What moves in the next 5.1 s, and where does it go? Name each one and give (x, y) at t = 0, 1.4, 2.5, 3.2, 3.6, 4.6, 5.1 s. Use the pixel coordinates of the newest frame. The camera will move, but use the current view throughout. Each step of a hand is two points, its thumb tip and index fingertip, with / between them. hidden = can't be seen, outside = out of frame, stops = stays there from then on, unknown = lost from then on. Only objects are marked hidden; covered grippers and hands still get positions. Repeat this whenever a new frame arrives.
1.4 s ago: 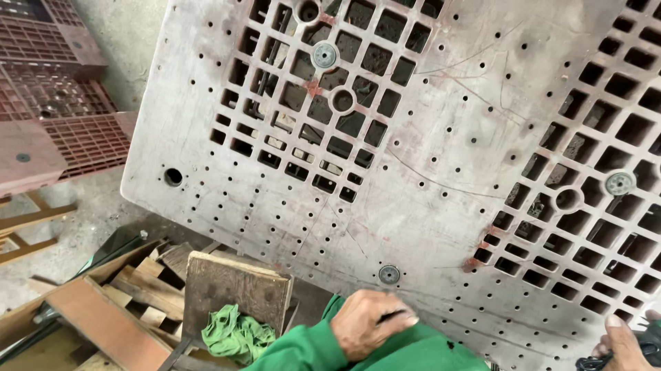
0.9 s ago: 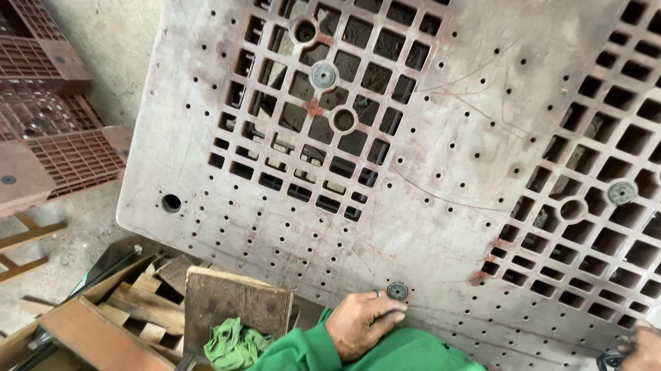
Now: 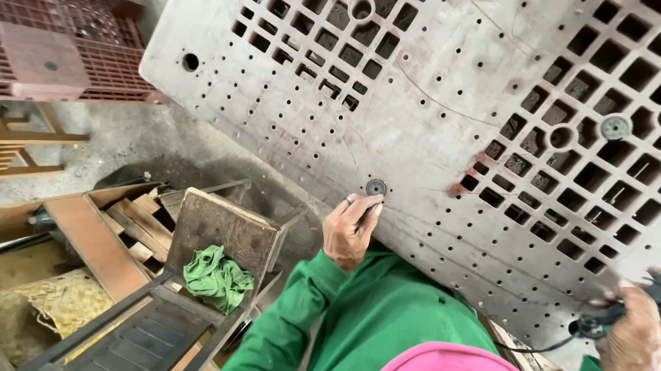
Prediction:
large grey plastic pallet: (444, 118) (478, 118) (420, 85) (365, 71) (373, 62) (355, 40) (398, 64)
soldering iron with green and black handle: (635, 304) hidden (403, 173) (586, 55) (545, 59) (527, 27) (473, 104)
left hand: (376, 206)/(375, 197) (377, 184)/(388, 205) outside/(247, 6) outside (292, 41)/(264, 6) (439, 54)/(440, 36) (361, 120)/(370, 96)

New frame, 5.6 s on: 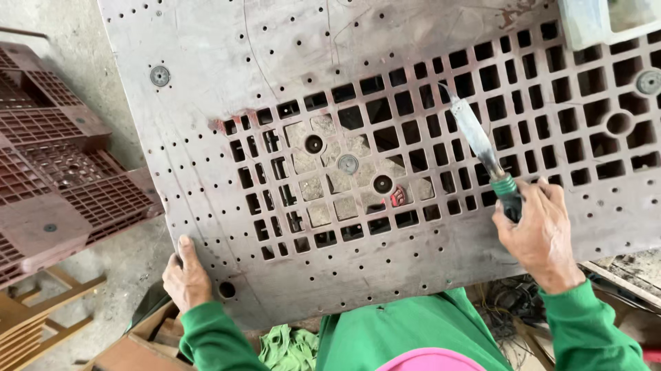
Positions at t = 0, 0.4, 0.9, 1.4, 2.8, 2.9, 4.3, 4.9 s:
large grey plastic pallet: (377, 139) (377, 143) (382, 145) (394, 133) (368, 127) (367, 122) (343, 105) (343, 105)
soldering iron with green and black handle: (497, 173) (490, 192) (500, 187) (516, 190) (452, 181) (442, 178) (394, 164) (401, 151)
left hand: (183, 238)/(172, 253) (168, 203)/(176, 228) (167, 167)/(174, 197) (178, 101)/(180, 128) (325, 130)/(310, 123) stops
right hand: (498, 207)/(516, 185) (488, 217)/(504, 195) (494, 214)/(514, 201) (502, 223)/(521, 216) (467, 224)/(458, 209) (456, 222)/(450, 205) (406, 186)/(416, 154) (411, 170)/(416, 146)

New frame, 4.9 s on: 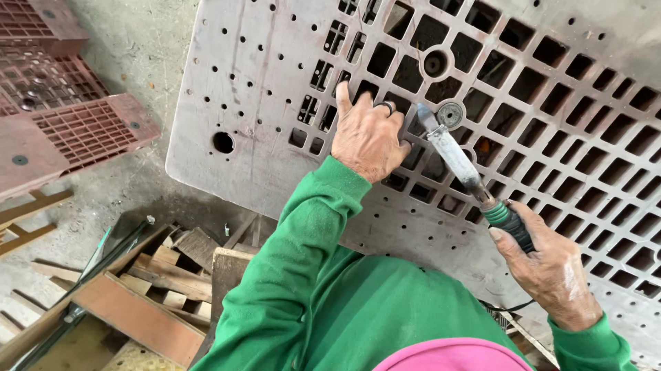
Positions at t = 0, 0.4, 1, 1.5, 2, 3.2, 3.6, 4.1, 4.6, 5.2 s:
soldering iron with green and black handle: (487, 203) (489, 201) (489, 207) (505, 196) (516, 196) (502, 190) (498, 189) (481, 190) (439, 212) (413, 213)
left hand: (406, 148)/(392, 127) (411, 151)/(396, 124) (410, 147)/(398, 123) (408, 142)/(396, 123) (413, 144)/(402, 125) (416, 137)/(400, 119) (411, 135)/(398, 114) (412, 134)/(398, 114) (412, 138)/(395, 118) (396, 111)/(403, 101)
right hand: (493, 232)/(507, 203) (498, 234)/(509, 206) (499, 244)/(522, 207) (518, 233)/(542, 194) (530, 226)/(552, 190) (513, 222)/(527, 192) (508, 222)/(526, 188) (487, 224)/(511, 191) (443, 242)/(446, 227) (410, 258)/(386, 244)

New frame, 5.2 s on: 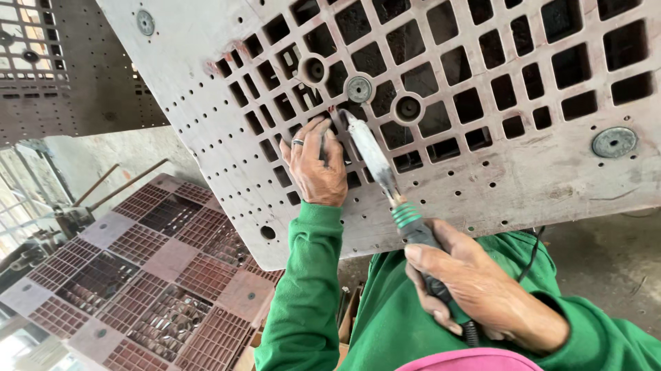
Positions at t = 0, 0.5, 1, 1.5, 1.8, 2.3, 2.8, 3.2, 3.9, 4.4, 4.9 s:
soldering iron with green and black handle: (399, 202) (382, 192) (382, 190) (386, 196) (383, 197) (377, 202) (371, 200) (375, 199) (421, 184) (423, 177) (451, 177)
left hand: (330, 136)/(329, 124) (333, 133)/(331, 122) (331, 138)/(329, 128) (330, 141)/(327, 132) (328, 140)/(325, 132) (328, 138)/(324, 129) (327, 140)/(323, 129) (328, 138)/(324, 129) (309, 144)/(297, 128) (312, 144)/(300, 121) (312, 143)/(298, 121)
right hand: (413, 248)/(406, 242) (393, 217)/(372, 242) (397, 210)/(379, 244) (405, 212)/(388, 248) (404, 211)/(387, 246) (397, 220)/(382, 255) (389, 218)/(373, 254) (395, 217)/(380, 252) (431, 232)/(451, 224) (437, 229)/(454, 212) (471, 232)/(476, 197)

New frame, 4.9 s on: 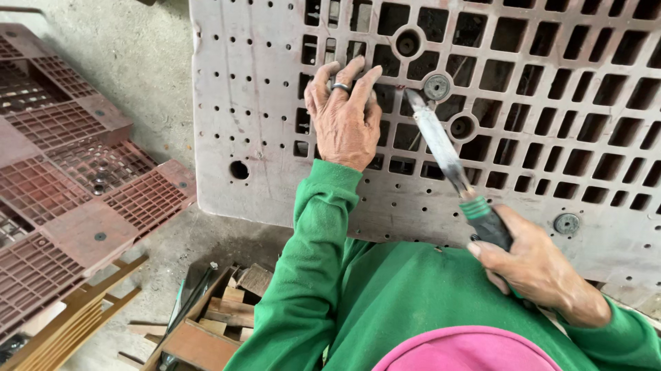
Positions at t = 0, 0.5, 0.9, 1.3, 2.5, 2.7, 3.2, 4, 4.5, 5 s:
soldering iron with green and black handle: (468, 195) (530, 196) (504, 185) (505, 172) (546, 131) (547, 131) (551, 132) (540, 145) (470, 206) (442, 205)
left hand: (368, 97)/(376, 67) (374, 93)/(372, 64) (376, 93)/(368, 60) (376, 92)/(369, 59) (376, 92)/(367, 64) (377, 93)/(368, 64) (378, 93)/(369, 65) (377, 93)/(368, 65) (361, 93)/(360, 65) (380, 103)/(399, 80)
right hand: (469, 246)/(474, 220) (515, 247)/(529, 208) (510, 221)/(515, 193) (522, 203)/(518, 176) (581, 150)/(570, 118) (585, 149)/(570, 113) (582, 154)/(576, 113) (566, 176)/(567, 138) (520, 228)/(473, 242) (468, 252)/(438, 245)

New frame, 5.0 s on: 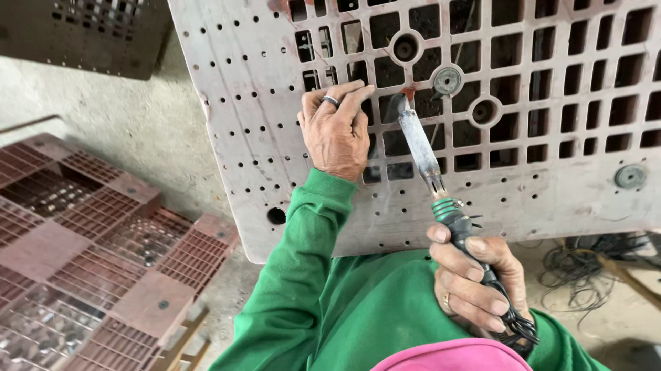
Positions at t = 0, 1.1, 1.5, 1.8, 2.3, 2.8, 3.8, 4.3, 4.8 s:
soldering iron with green and black handle: (441, 198) (470, 198) (485, 186) (487, 181) (531, 220) (517, 233) (482, 241) (478, 248) (453, 274)
left hand: (359, 111)/(370, 85) (359, 115)/(373, 89) (352, 119)/(363, 95) (305, 102)/(311, 81) (304, 111)/(310, 93) (354, 222)/(355, 206) (390, 236)/(396, 221) (441, 278)/(443, 260) (459, 318)/(479, 316)
right hand: (478, 239)/(447, 239) (480, 249)/(495, 201) (499, 234)/(511, 186) (505, 225)/(508, 178) (532, 272)/(530, 228) (529, 282)/(537, 237) (492, 287)/(506, 243) (479, 298)/(505, 249) (469, 353)/(473, 289)

